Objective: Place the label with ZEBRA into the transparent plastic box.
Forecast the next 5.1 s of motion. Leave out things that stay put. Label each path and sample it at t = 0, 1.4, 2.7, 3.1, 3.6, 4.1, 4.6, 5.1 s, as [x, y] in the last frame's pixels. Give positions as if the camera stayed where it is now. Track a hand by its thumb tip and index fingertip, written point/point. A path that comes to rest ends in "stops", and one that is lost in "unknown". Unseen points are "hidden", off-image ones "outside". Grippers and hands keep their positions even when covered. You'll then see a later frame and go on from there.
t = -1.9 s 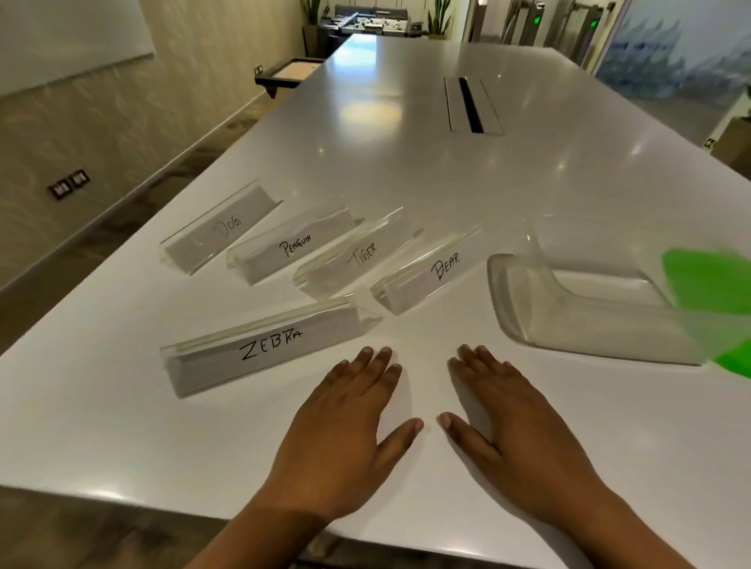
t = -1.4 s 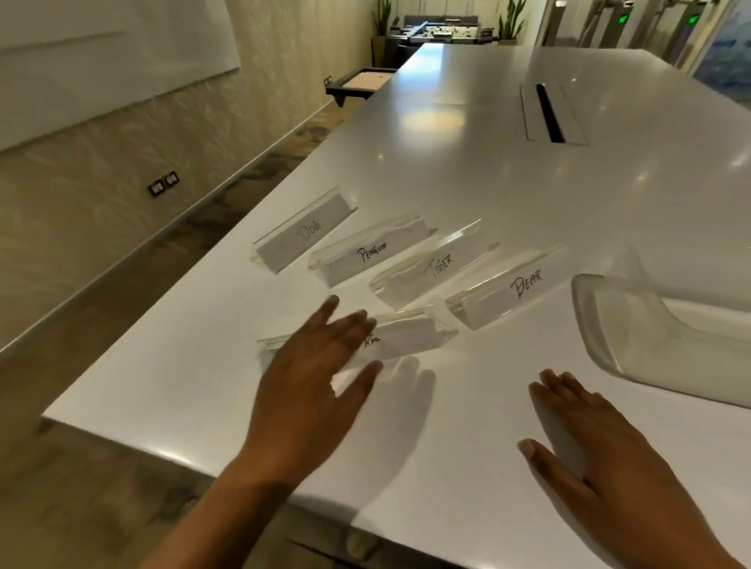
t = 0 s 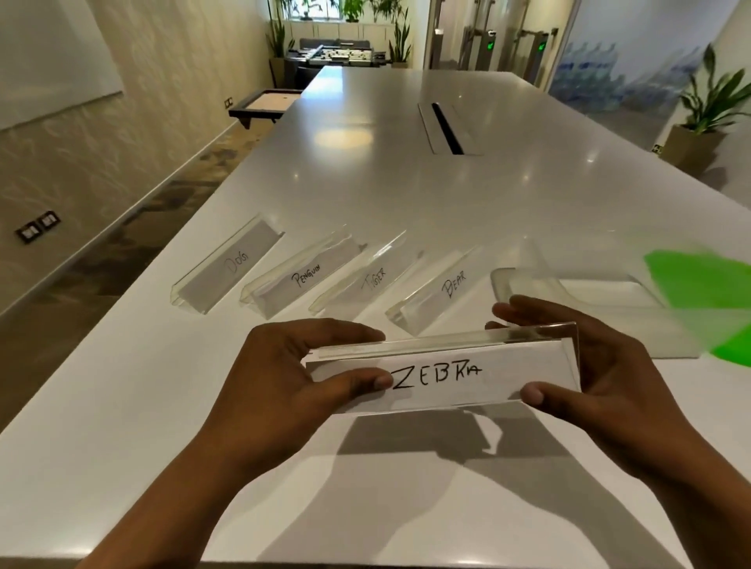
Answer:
clear label holder marked ZEBRA: [441, 372] [567, 313] [641, 240] [622, 262] [602, 280] [601, 287] stops
left hand: [396, 379]/[387, 338] [494, 343]/[449, 276] [492, 405]/[459, 351] [494, 400]/[464, 349] [493, 395]/[457, 376] [492, 396]/[456, 376] [492, 397]/[457, 380] [497, 403]/[464, 349]
right hand: [520, 400]/[511, 306] [673, 281]/[631, 237] [642, 278]/[639, 222] [626, 294]/[622, 246] [607, 307]/[592, 263] [601, 315]/[590, 271] [600, 316]/[587, 273] [595, 236]/[588, 220]

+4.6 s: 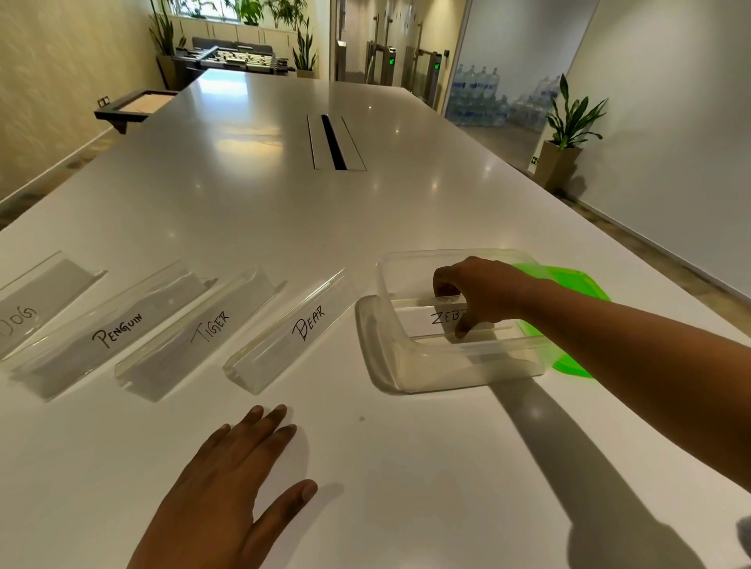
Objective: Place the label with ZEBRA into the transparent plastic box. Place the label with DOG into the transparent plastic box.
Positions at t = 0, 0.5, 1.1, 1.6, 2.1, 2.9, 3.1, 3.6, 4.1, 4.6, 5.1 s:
clear label holder marked DOG: [16, 319] [16, 319] [16, 319] [16, 319] hidden hidden hidden [203, 319] [300, 435] [340, 404] [346, 396]
left hand: [315, 477]/[300, 444] [300, 500]/[302, 409] [222, 522]/[221, 426] [180, 540]/[195, 426] unknown
right hand: [456, 342]/[443, 298] [431, 268]/[424, 250] [326, 456]/[338, 392] [322, 457]/[332, 399] unknown

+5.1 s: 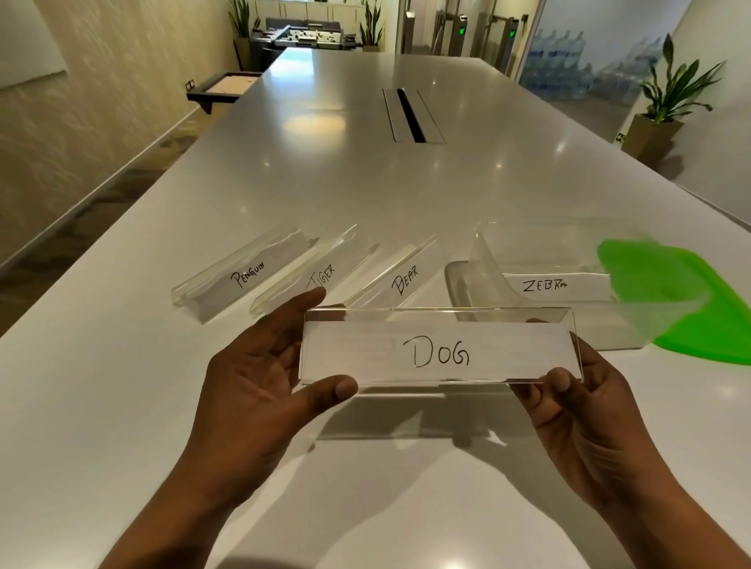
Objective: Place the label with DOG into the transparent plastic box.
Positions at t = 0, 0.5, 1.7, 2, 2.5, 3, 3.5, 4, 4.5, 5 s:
clear label holder marked DOG: [439, 348] [440, 349] [517, 370] [530, 344] [605, 226] [581, 274] [587, 313] [577, 316] stops
left hand: [360, 390]/[326, 292] [362, 387]/[331, 295] [443, 421]/[414, 304] [448, 418]/[401, 270] [408, 433]/[384, 348] [401, 434]/[378, 346] [403, 430]/[381, 347] [401, 430]/[381, 346] [402, 429]/[380, 348] [404, 421]/[387, 352]
right hand: [559, 376]/[533, 323] [557, 377]/[525, 321] [524, 418]/[493, 329] [543, 400]/[504, 307] [607, 269]/[584, 211] [586, 295]/[566, 260] [575, 308]/[560, 293] [568, 310]/[553, 296] [558, 278]/[553, 259] [438, 382]/[438, 341]

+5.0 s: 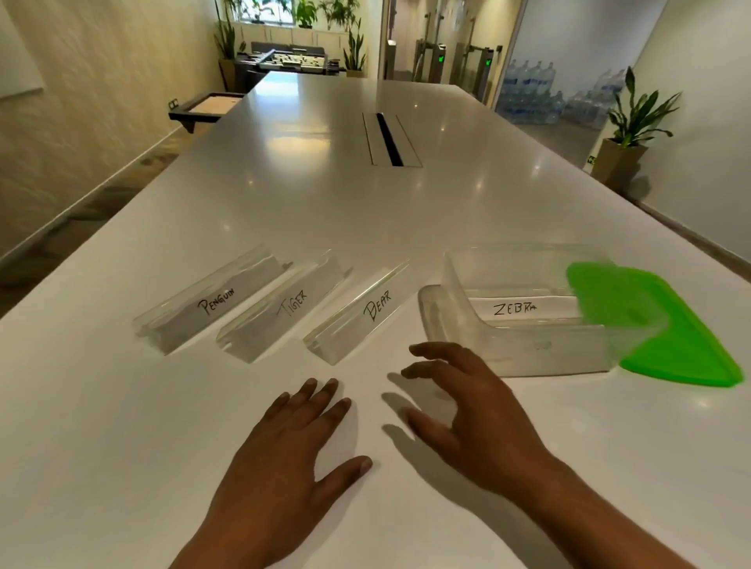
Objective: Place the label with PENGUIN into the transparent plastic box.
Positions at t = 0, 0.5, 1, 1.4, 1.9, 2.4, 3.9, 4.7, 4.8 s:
clear label holder marked PENGUIN: [211, 302] [211, 302] [211, 302] [216, 298] [195, 295] [196, 309] [406, 371] [413, 374] [413, 375]
left hand: [367, 456]/[354, 381] [370, 458]/[353, 382] [209, 294]/[197, 271] [189, 298]/[170, 281] [160, 300]/[159, 293] [121, 323]/[131, 300] [286, 390]/[278, 342] [321, 424]/[292, 330] [321, 423]/[292, 332]
right hand: [403, 412]/[403, 370] [391, 425]/[399, 362] [383, 412]/[409, 383] [383, 409]/[410, 381] [382, 416]/[406, 382] [384, 425]/[396, 370] [515, 408]/[488, 343] [537, 422]/[491, 343] [533, 418]/[489, 339]

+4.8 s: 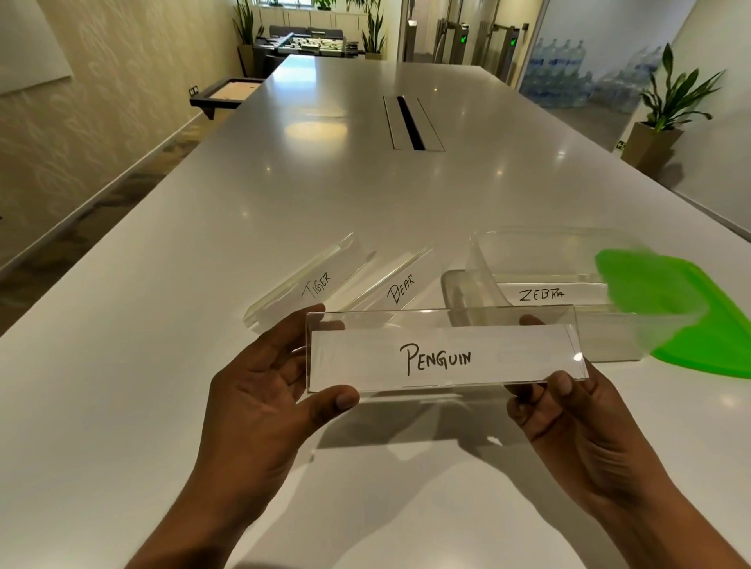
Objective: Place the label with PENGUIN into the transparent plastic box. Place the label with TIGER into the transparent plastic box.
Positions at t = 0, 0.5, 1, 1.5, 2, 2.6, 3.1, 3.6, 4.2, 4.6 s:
clear label holder marked PENGUIN: [445, 354] [442, 352] [451, 369] [491, 392] [566, 259] [570, 261] [554, 283] [549, 290] [543, 290] [543, 290]
left hand: [358, 396]/[326, 309] [358, 391]/[326, 306] [375, 411]/[340, 318] [413, 453]/[383, 334] [396, 439]/[378, 367] [391, 422]/[359, 401] [394, 420]/[360, 402] [397, 425]/[363, 403] [393, 437]/[374, 373] [390, 433]/[375, 367]
right hand: [573, 398]/[522, 321] [562, 387]/[519, 316] [602, 293]/[576, 247] [497, 390]/[472, 334] [583, 270]/[568, 228] [578, 268]/[565, 241] [552, 285]/[539, 263] [545, 290]/[533, 271] [510, 248]/[508, 227] [433, 401]/[445, 347]

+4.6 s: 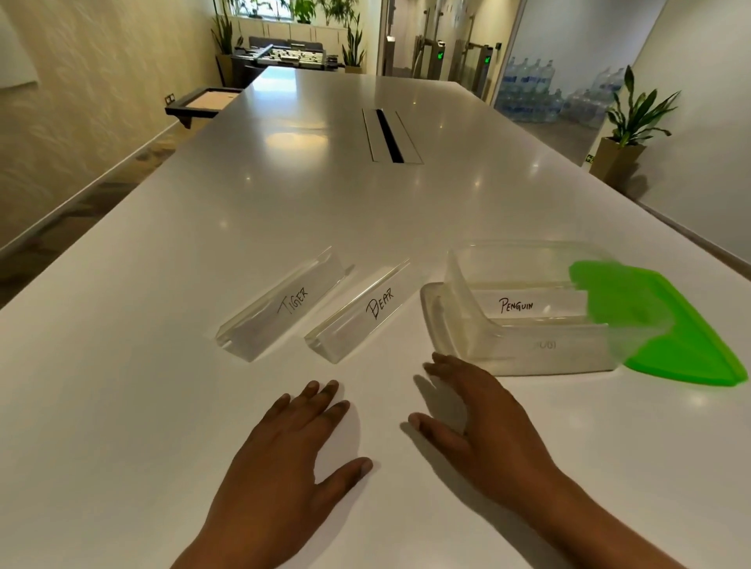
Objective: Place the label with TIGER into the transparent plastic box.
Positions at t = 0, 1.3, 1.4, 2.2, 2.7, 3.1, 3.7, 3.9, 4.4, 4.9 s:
clear label holder marked TIGER: [285, 305] [285, 305] [283, 300] [249, 311] [156, 397] [199, 434] [316, 444] [340, 436] [380, 395] [421, 339]
left hand: [366, 457]/[353, 386] [266, 311]/[243, 287] [264, 313]/[247, 292] [211, 324]/[207, 312] [81, 443]/[86, 414] [118, 477]/[128, 447] [243, 470]/[241, 430] [252, 454]/[263, 416] [286, 401]/[281, 344] [326, 391]/[288, 290]
right hand: [411, 420]/[424, 363] [403, 434]/[411, 382] [405, 432]/[413, 385] [404, 435]/[413, 381] [404, 433]/[412, 378] [406, 435]/[410, 381] [434, 443]/[423, 360] [454, 430]/[439, 358] [488, 407]/[485, 345] [576, 380]/[528, 317]

